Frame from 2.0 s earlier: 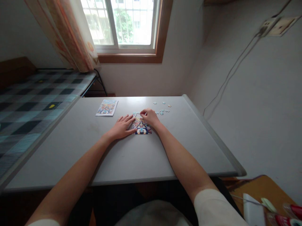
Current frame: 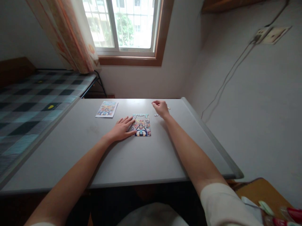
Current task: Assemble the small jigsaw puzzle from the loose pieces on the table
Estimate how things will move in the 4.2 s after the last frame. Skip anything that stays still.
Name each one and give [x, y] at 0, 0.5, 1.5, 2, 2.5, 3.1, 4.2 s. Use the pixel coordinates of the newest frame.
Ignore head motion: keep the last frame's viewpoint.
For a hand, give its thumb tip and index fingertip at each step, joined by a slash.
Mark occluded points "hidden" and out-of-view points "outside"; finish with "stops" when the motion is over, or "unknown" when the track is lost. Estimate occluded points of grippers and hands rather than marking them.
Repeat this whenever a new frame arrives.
small jigsaw piece: [169, 108] [169, 108] [169, 107] [145, 114] [144, 118] stops

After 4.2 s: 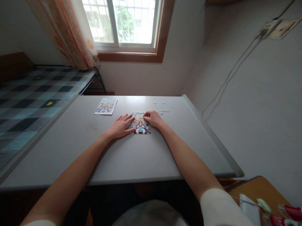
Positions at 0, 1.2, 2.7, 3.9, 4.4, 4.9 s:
right hand: [144, 118]/[143, 118] [144, 117]/[143, 118] [168, 104]/[165, 102] [164, 106]/[164, 105] stops

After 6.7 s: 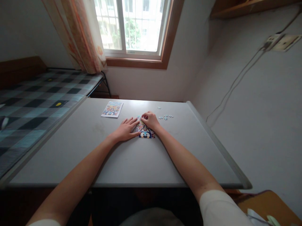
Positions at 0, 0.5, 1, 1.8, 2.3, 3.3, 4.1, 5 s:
right hand: [142, 118]/[141, 118] [142, 118]/[140, 119] [144, 119]/[142, 120] [145, 119]/[141, 119] [153, 114]/[148, 113] [150, 116]/[145, 116] [152, 112]/[148, 111] [160, 109]/[159, 107]

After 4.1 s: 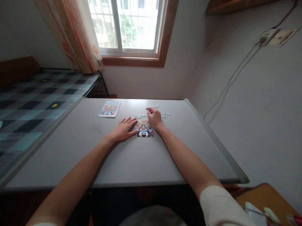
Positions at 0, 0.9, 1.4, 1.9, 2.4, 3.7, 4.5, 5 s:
small jigsaw piece: [157, 106] [157, 106] [157, 107] [156, 109] [157, 108] [159, 109] [153, 107] [143, 115]
right hand: [149, 111]/[145, 110] [158, 107]/[157, 106] [159, 108]/[158, 105] [157, 110]/[157, 109] [158, 110]/[159, 109] [160, 110]/[162, 110] [153, 108]/[153, 106] [143, 116]/[142, 115]

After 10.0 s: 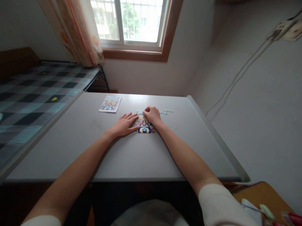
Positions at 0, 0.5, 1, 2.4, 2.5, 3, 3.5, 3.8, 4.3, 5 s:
small jigsaw piece: hidden hidden hidden [160, 113] [160, 113] [160, 113] [159, 111] [152, 105] [145, 111] [145, 112]
right hand: [144, 112]/[144, 112] [143, 112]/[144, 112] [146, 112]/[143, 111] [165, 105]/[163, 104] [165, 105]/[163, 105] [161, 115]/[160, 113] [158, 113]/[158, 110] [153, 105]/[152, 105] [146, 113]/[145, 113] [146, 114]/[145, 113]

